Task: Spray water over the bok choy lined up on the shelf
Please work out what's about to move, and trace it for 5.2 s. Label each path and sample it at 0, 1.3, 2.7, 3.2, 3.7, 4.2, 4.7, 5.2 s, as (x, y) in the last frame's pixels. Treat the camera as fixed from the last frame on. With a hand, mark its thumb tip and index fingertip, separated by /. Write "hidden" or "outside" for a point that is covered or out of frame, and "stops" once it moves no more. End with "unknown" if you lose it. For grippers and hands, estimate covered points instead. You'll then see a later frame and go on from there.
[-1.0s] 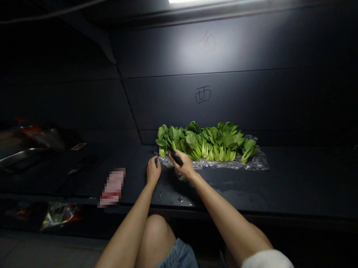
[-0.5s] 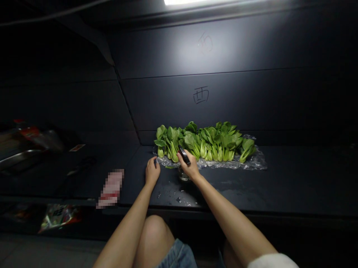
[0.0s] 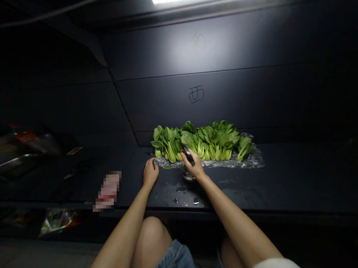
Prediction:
clear spray bottle with black nozzle: (189, 164) (195, 163) (201, 163) (202, 163) (204, 162) (206, 162) (214, 162) (219, 162)
left hand: (155, 164)/(156, 159) (173, 162)/(173, 152) stops
right hand: (182, 153)/(181, 154) (189, 151)/(188, 153) (197, 150)/(196, 154) (199, 149)/(198, 153) (201, 149)/(200, 153) (203, 149)/(201, 151) (211, 149)/(209, 151) (216, 149)/(214, 151)

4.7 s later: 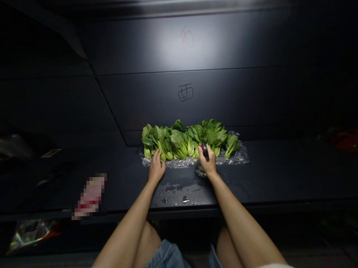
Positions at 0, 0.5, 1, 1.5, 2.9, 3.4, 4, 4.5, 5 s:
clear spray bottle with black nozzle: (203, 160) (208, 160) (211, 160) (215, 160) (220, 159) (224, 160) (226, 162) (219, 161) (213, 162)
left hand: (162, 161)/(162, 152) (162, 161)/(162, 151) (165, 161)/(167, 151) (175, 158)/(178, 149) (176, 161)/(180, 153) stops
right hand: (200, 147)/(198, 149) (204, 147)/(203, 149) (208, 147)/(206, 148) (212, 146)/(210, 148) (218, 146)/(216, 147) (221, 146)/(219, 147) (224, 147)/(222, 149) (216, 147)/(215, 149) (208, 149)/(206, 151)

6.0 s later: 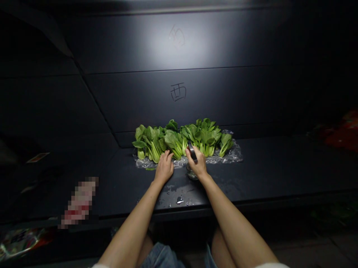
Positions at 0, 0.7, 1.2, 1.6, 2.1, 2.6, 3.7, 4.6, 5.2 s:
clear spray bottle with black nozzle: (193, 162) (188, 162) (186, 162) (181, 162) (179, 163) (174, 164) (165, 167) (157, 167) (153, 168)
left hand: (170, 162)/(173, 154) (163, 161)/(166, 153) (158, 161)/(160, 154) (157, 161)/(156, 152) (154, 160)/(153, 152) (146, 161)/(146, 154) (138, 163)/(138, 157) (133, 165)/(134, 158) (132, 165)/(133, 158)
right hand: (187, 149)/(186, 150) (182, 150)/(181, 151) (179, 151)/(179, 153) (174, 152)/(174, 153) (170, 153)/(171, 155) (165, 153)/(166, 155) (156, 156)/(156, 158) (147, 157)/(149, 159) (143, 158)/(144, 159)

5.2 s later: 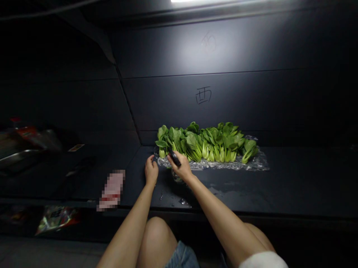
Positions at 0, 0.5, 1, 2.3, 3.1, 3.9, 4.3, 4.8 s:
clear spray bottle with black nozzle: (177, 167) (180, 165) (189, 166) (208, 164) (216, 165) (227, 164) (230, 165) (233, 165)
left hand: (153, 162)/(154, 155) (153, 162)/(154, 156) (154, 162)/(154, 156) (154, 161)/(155, 156) (155, 162)/(155, 156) (161, 159)/(162, 153) (178, 159)/(180, 153) (180, 163)/(183, 156)
right hand: (168, 157)/(168, 158) (173, 155)/(173, 158) (184, 153)/(183, 157) (205, 152)/(203, 155) (214, 151)/(212, 155) (226, 151)/(223, 153) (229, 151)/(226, 154) (233, 151)/(229, 153)

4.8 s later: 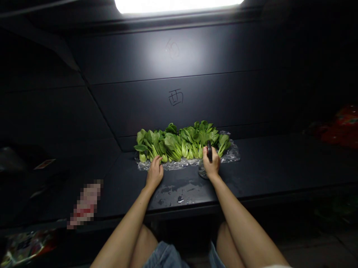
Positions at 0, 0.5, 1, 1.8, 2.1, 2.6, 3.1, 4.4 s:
clear spray bottle with black nozzle: (207, 160) (210, 161) (205, 161) (195, 163) (195, 164) (202, 162) (209, 161) (212, 162)
left hand: (161, 165)/(163, 158) (161, 166)/(164, 159) (161, 166)/(164, 159) (160, 165)/(161, 158) (160, 165)/(161, 159) (159, 165)/(161, 159) (159, 165)/(161, 159) (175, 165)/(177, 156)
right hand: (205, 148)/(204, 149) (209, 147)/(208, 149) (203, 148)/(202, 151) (190, 151)/(190, 153) (190, 150)/(190, 155) (199, 149)/(198, 151) (207, 148)/(207, 149) (208, 149)/(207, 151)

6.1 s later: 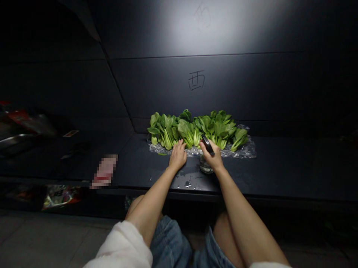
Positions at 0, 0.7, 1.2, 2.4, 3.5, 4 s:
clear spray bottle with black nozzle: (207, 155) (200, 154) (199, 155) (189, 157) (181, 155) (180, 154)
left hand: (184, 152)/(187, 144) (170, 148)/(173, 139) (168, 148)/(168, 139) (166, 148)/(165, 139) (161, 147)/(160, 139) (160, 147)/(159, 140)
right hand: (200, 143)/(199, 145) (193, 143)/(194, 147) (190, 144)/(191, 148) (179, 146)/(179, 148) (171, 145)/(171, 147) (168, 146)/(169, 147)

